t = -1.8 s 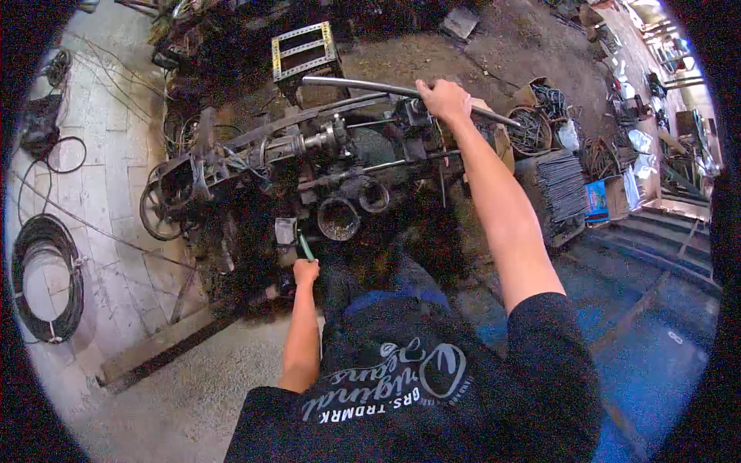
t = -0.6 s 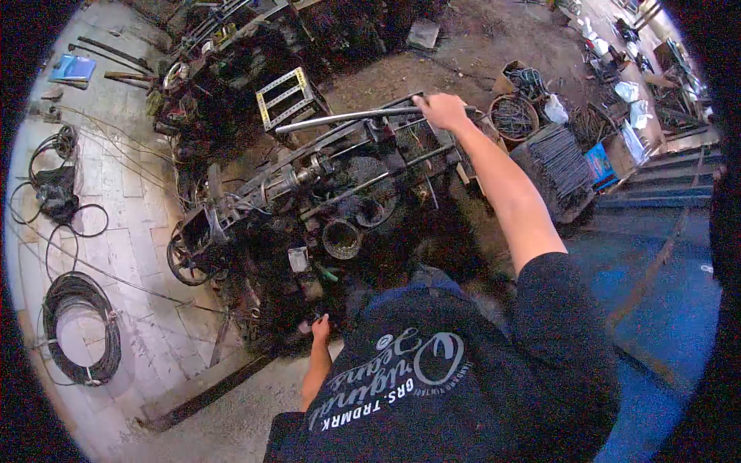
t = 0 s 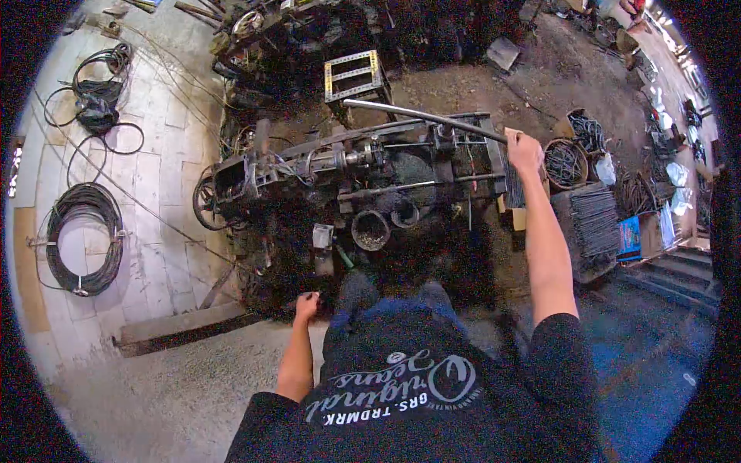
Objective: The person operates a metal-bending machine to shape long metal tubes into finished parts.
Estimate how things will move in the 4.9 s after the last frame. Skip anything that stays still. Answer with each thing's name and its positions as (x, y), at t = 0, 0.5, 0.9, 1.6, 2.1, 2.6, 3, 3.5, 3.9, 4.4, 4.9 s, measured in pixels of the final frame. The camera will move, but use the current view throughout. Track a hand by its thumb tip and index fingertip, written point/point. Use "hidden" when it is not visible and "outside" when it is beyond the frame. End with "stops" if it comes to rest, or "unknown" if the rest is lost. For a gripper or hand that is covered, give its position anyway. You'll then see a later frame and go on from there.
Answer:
long steel tube handle: (438, 118) (444, 122) (443, 130) (442, 133) (443, 132) (445, 132) (467, 129) (467, 130) (462, 126) (463, 124) (449, 127)
left hand: (318, 293)/(316, 296) (307, 164)/(302, 156) (376, 112)/(371, 109) (378, 115)/(369, 117) (374, 110)/(361, 114) (371, 120)/(367, 118) (403, 110)/(398, 107) (398, 116)/(398, 110) (397, 125)/(392, 122) (394, 125)/(389, 124) (401, 152)/(387, 148)
right hand: (513, 133)/(518, 140) (520, 135)/(532, 135) (538, 138)/(534, 139) (536, 125)/(529, 128) (534, 134)/(530, 145) (535, 127)/(530, 135) (555, 130)/(553, 136) (552, 122)/(550, 129) (548, 115)/(548, 122) (548, 114)/(546, 120) (531, 90)/(527, 95)

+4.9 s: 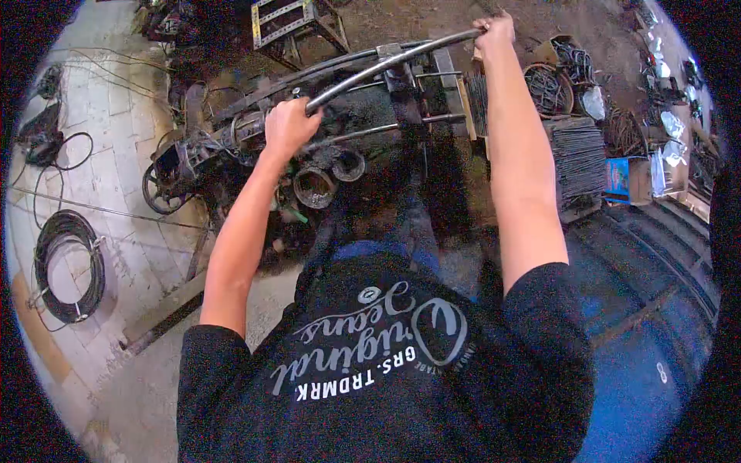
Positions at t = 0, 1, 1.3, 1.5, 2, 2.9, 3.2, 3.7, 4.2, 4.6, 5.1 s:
long steel tube handle: (391, 61) (392, 54) (394, 80) (399, 61) (387, 58) (387, 58) (387, 58) (387, 58) (387, 58) (399, 45) (388, 36)
thin metal rod: (376, 84) (376, 84) (376, 84) (376, 84) (376, 84) (384, 83) (391, 81) (468, 111) (510, 170) (515, 149) (525, 135)
left hand: (318, 113)/(302, 109) (230, 224)/(226, 214) (230, 226)/(224, 216) (234, 224)/(228, 214) (248, 231)/(237, 223) (276, 256)/(259, 249) (276, 255)/(258, 248) (280, 222)/(263, 210) (345, 108)/(327, 77) (369, 79)/(351, 69) (357, 76)/(341, 71)
right hand: (502, 14)/(495, 20) (361, 77)/(393, 83) (370, 76)/(393, 73) (396, 73)/(397, 65) (452, 71)/(458, 59) (425, 78)/(417, 71) (426, 79)/(420, 74) (497, 132)/(499, 127) (510, 178)/(512, 176) (513, 159)/(516, 157) (521, 143)/(524, 144)

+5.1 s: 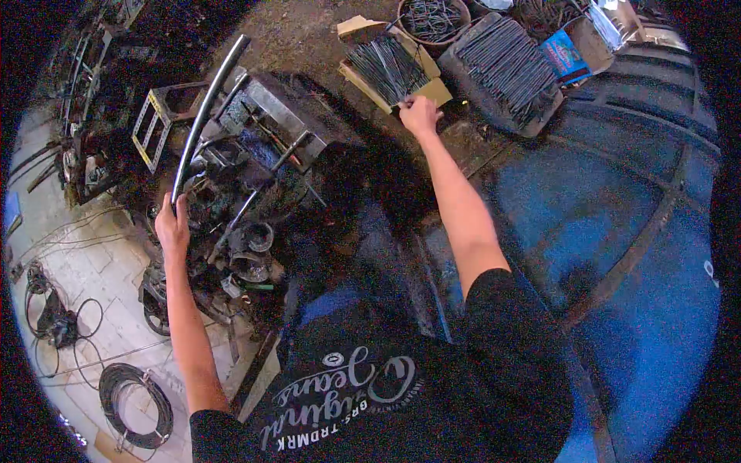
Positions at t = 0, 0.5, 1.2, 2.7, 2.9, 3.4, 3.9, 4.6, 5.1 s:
long steel tube handle: (201, 116) (176, 137) (143, 123) (223, 121) (226, 120) (230, 122) (239, 114) (230, 123) (230, 122)
thin metal rod: hidden hidden (499, 73) (266, 126) (266, 119) (266, 108) (241, 124) (229, 145) (229, 148)
left hand: (180, 196)/(175, 195) (179, 196)/(177, 196) (167, 205)/(167, 218) (177, 209)/(172, 218) (178, 205)/(174, 212) (180, 202)/(172, 208) (183, 188)/(174, 205) (167, 244)/(160, 234) (168, 244)/(160, 234)
right hand: (400, 106)/(407, 102) (416, 121)/(418, 121) (489, 66)/(494, 71) (309, 114)/(323, 106) (292, 108)/(308, 96) (289, 96)/(299, 83) (269, 113)/(255, 109) (268, 109)/(254, 105) (266, 109)/(265, 100)

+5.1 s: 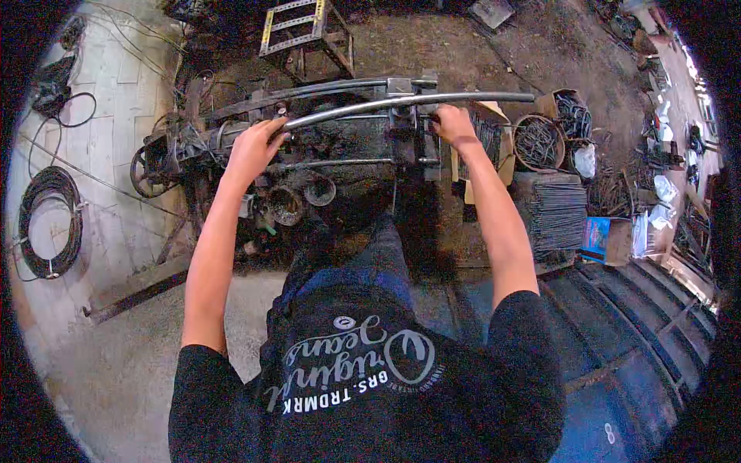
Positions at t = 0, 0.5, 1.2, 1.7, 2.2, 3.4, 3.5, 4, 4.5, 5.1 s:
long steel tube handle: (403, 101) (402, 99) (401, 98) (393, 104) (372, 109) (387, 100) (397, 99) (408, 108) (405, 102) (379, 98)
thin metal rod: (388, 117) (393, 117) (383, 118) (350, 123) stops
left hand: (285, 134)/(284, 118) (285, 139)/(281, 110) (236, 211)/(226, 193) (241, 236)/(230, 222) (258, 288)/(251, 282) (295, 146)/(278, 111) (315, 121)/(301, 114) (327, 60)/(313, 62) (313, 78)/(319, 60) (239, 286)/(232, 282)
right hand: (435, 122)/(438, 115) (450, 122)/(458, 108) (431, 127)/(430, 111) (427, 107)/(436, 82) (298, 165)/(312, 156) (541, 97)/(515, 85) (538, 96)/(522, 101) (515, 165)/(503, 180) (514, 162)/(503, 154) (397, 140)/(416, 130)

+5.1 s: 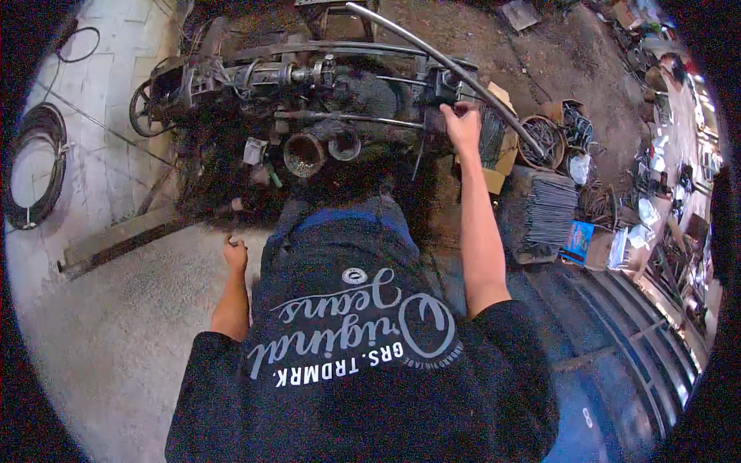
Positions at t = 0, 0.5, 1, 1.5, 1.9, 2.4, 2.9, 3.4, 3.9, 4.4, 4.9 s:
pink toothbrush: hidden hidden hidden hidden (436, 125) (433, 128) (436, 123) (393, 183) (316, 166) (314, 164) (356, 115)
sliding metal vise carriage: (442, 89) (447, 85) (434, 86) (420, 84) stops
left hand: (238, 238)/(230, 234) (237, 218)/(226, 212) (254, 230)/(247, 223) (243, 202)/(235, 197) (254, 248)/(247, 240) (240, 233)/(230, 225) (244, 248)/(236, 242) (245, 227)/(235, 222) (239, 229)/(231, 222) (259, 259)/(253, 254) (250, 243)/(244, 237)
right hand: (443, 108)/(459, 104) (428, 85)/(455, 82) (420, 84)/(446, 73) (433, 102)/(451, 98) (429, 143)/(439, 144) (423, 144)/(440, 143) (433, 135)/(436, 138) (406, 200)/(401, 198) (325, 173)/(331, 176) (326, 176)/(333, 176) (359, 130)/(361, 137)

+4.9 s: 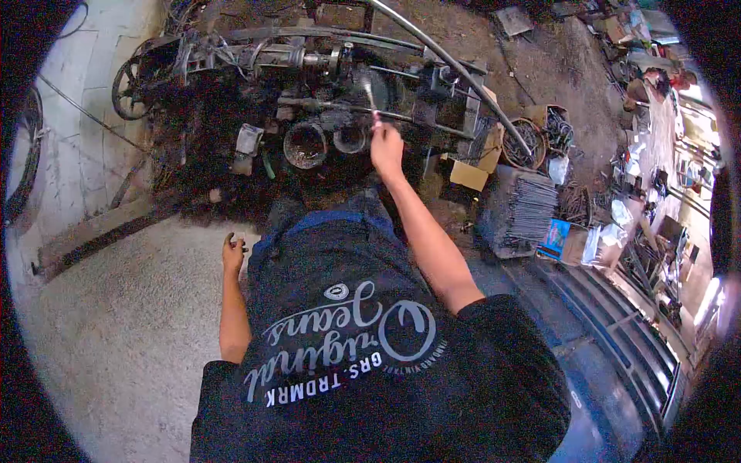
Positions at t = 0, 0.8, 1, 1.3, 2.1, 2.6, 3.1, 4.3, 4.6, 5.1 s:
pink toothbrush: (374, 108) (379, 89) (371, 86) (397, 94) (394, 99) (367, 89) (363, 143) (449, 139) stops
left hand: (241, 238)/(233, 232) (245, 240)/(237, 234) (244, 239)/(237, 233) (246, 241)/(238, 234) (244, 240)/(236, 232) (241, 238)/(234, 231) (245, 236)/(236, 229) (241, 234)/(235, 228) (237, 221)/(227, 216) (236, 233)/(230, 229)
right hand: (378, 124)/(376, 130) (381, 101)/(378, 111) (375, 100)/(372, 109) (396, 107)/(393, 116) (390, 107)/(388, 112) (365, 103)/(354, 114) (370, 152)/(370, 158) (444, 146)/(451, 152) (446, 147)/(450, 156) (425, 159)/(427, 159)

